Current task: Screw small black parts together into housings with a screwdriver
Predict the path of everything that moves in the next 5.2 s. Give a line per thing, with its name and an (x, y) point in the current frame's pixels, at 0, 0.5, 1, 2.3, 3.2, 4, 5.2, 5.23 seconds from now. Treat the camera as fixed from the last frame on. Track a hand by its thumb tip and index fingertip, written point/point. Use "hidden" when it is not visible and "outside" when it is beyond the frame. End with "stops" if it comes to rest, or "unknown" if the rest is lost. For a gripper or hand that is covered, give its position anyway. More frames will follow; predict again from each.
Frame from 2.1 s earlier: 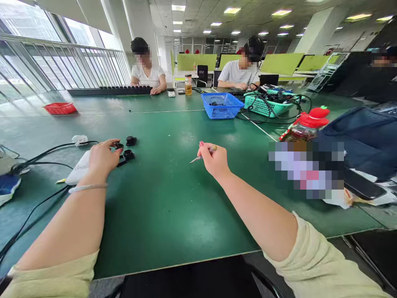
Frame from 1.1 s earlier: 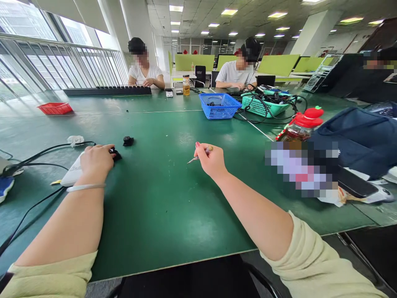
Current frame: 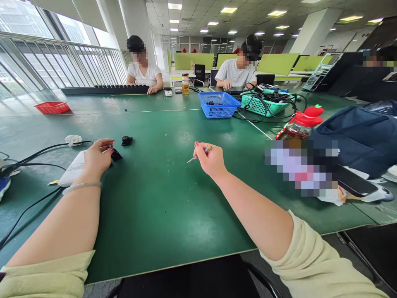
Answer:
small screwdriver with gold cap: (200, 154) (200, 155) (200, 154) (199, 155) (200, 155) (203, 156) (183, 180) (183, 181)
black plastic housing with flat base: (116, 156) (114, 155) (114, 156) (118, 152) (119, 153) (184, 167) (180, 165) (180, 165)
left hand: (113, 150)/(114, 142) (116, 153)/(116, 143) (108, 164)/(96, 158) (125, 150)/(111, 150) (126, 153)/(111, 157) (184, 170)/(188, 155) (182, 171)/(188, 160) (182, 171)/(188, 159)
right hand: (195, 142)/(198, 161) (195, 142)/(198, 161) (195, 143)/(198, 161) (194, 144)/(198, 163) (194, 144)/(198, 162) (199, 142)/(199, 162) (170, 182)/(185, 184) (169, 185)/(184, 185)

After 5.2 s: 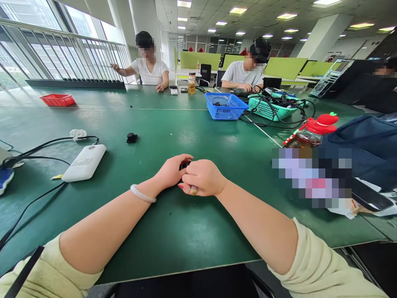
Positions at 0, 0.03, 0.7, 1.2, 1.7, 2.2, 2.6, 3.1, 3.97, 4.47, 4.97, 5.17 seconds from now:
small screwdriver with gold cap: (190, 182) (190, 183) (206, 162) (201, 173) (188, 188) (216, 152) (215, 153) (214, 156) (199, 175) (207, 161) (213, 155) (214, 153)
right hand: (178, 184)/(192, 186) (176, 186)/(191, 188) (203, 151)/(202, 168) (191, 170)/(197, 179) (173, 197)/(190, 191) (217, 135)/(212, 157) (218, 135)/(213, 155) (215, 143)/(215, 153) (186, 172)/(196, 179) (198, 153)/(201, 168) unknown

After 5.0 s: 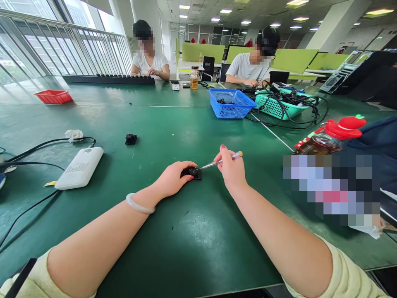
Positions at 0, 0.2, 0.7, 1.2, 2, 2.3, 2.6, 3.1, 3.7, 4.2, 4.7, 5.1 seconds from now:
small screwdriver with gold cap: (220, 163) (222, 160) (221, 161) (216, 162) (226, 162) (213, 167) (219, 166) (217, 165) (220, 161) (223, 163) stops
black plastic housing with flat base: (192, 173) (192, 172) (192, 173) (192, 172) (192, 173) (191, 173) (191, 171) (191, 171) (190, 169) (189, 168) (191, 171) (176, 166)
small black insert with metal contacts: hidden hidden hidden hidden (208, 180) (206, 179) (206, 179) (206, 179) (206, 179) (205, 180) (200, 177) hidden
left hand: (192, 175)/(197, 168) (191, 175)/(197, 168) (191, 175)/(197, 167) (191, 176)/(196, 165) (192, 176)/(196, 165) (192, 178)/(197, 165) (191, 176)/(196, 164) (190, 176)/(196, 164) (185, 166)/(190, 158) (185, 176)/(191, 161) (206, 185)/(202, 173) (179, 167)/(179, 162)

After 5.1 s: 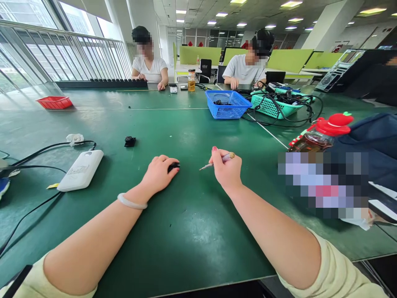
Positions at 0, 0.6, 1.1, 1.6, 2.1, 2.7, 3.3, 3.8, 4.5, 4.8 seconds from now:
black plastic housing with flat base: (174, 166) (120, 150) (117, 160) (116, 160) (117, 161) (116, 158) (115, 160) (119, 159) (118, 157) (118, 156)
left hand: (176, 167)/(177, 163) (123, 149)/(119, 147) (112, 149)/(109, 151) (112, 154)/(112, 150) (119, 148)/(109, 158) (124, 152)/(107, 157) (110, 170)/(95, 163) (117, 149)/(109, 155) (122, 152)/(114, 153) (126, 154)/(112, 151)

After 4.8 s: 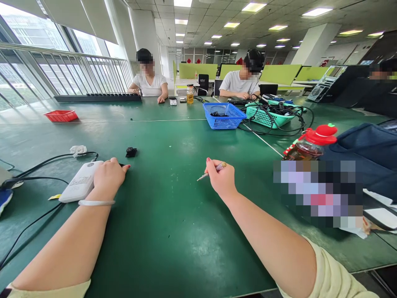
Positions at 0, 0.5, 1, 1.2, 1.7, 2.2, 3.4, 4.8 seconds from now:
small screwdriver with gold cap: (212, 172) (212, 171) (213, 171) (216, 170) (211, 174) (201, 181) (205, 174) (207, 173)
black plastic housing with flat base: (119, 166) (119, 165) (139, 162) (182, 178) (191, 182) stops
left hand: (128, 165)/(115, 162) (125, 163)/(113, 158) (143, 162)/(140, 152) (181, 179)/(190, 168) (190, 187)/(199, 172) (193, 185)/(200, 174) (188, 186)/(195, 172) (188, 186)/(192, 177)
right hand: (208, 159)/(209, 178) (208, 158)/(210, 177) (208, 158)/(209, 176) (212, 156)/(212, 176) (205, 161)/(207, 181) (192, 174)/(205, 186) (192, 169)/(201, 179) (204, 167)/(207, 164)

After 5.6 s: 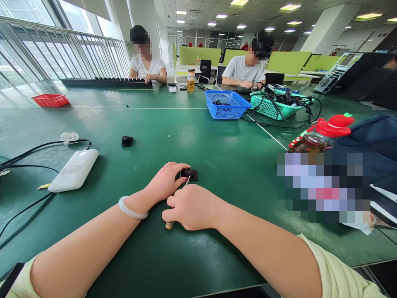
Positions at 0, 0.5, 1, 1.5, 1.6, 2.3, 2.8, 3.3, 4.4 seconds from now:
small screwdriver with gold cap: (178, 203) (179, 205) (180, 202) (204, 170) (204, 171) (208, 169) (220, 154) (203, 162) (202, 161)
right hand: (174, 215)/(176, 219) (175, 218)/(178, 221) (176, 210)/(179, 214) (196, 170)/(196, 168) (196, 173)/(197, 172) (202, 169)/(205, 174) (219, 142)/(221, 151) (194, 162)/(201, 157) (203, 157)/(201, 147)

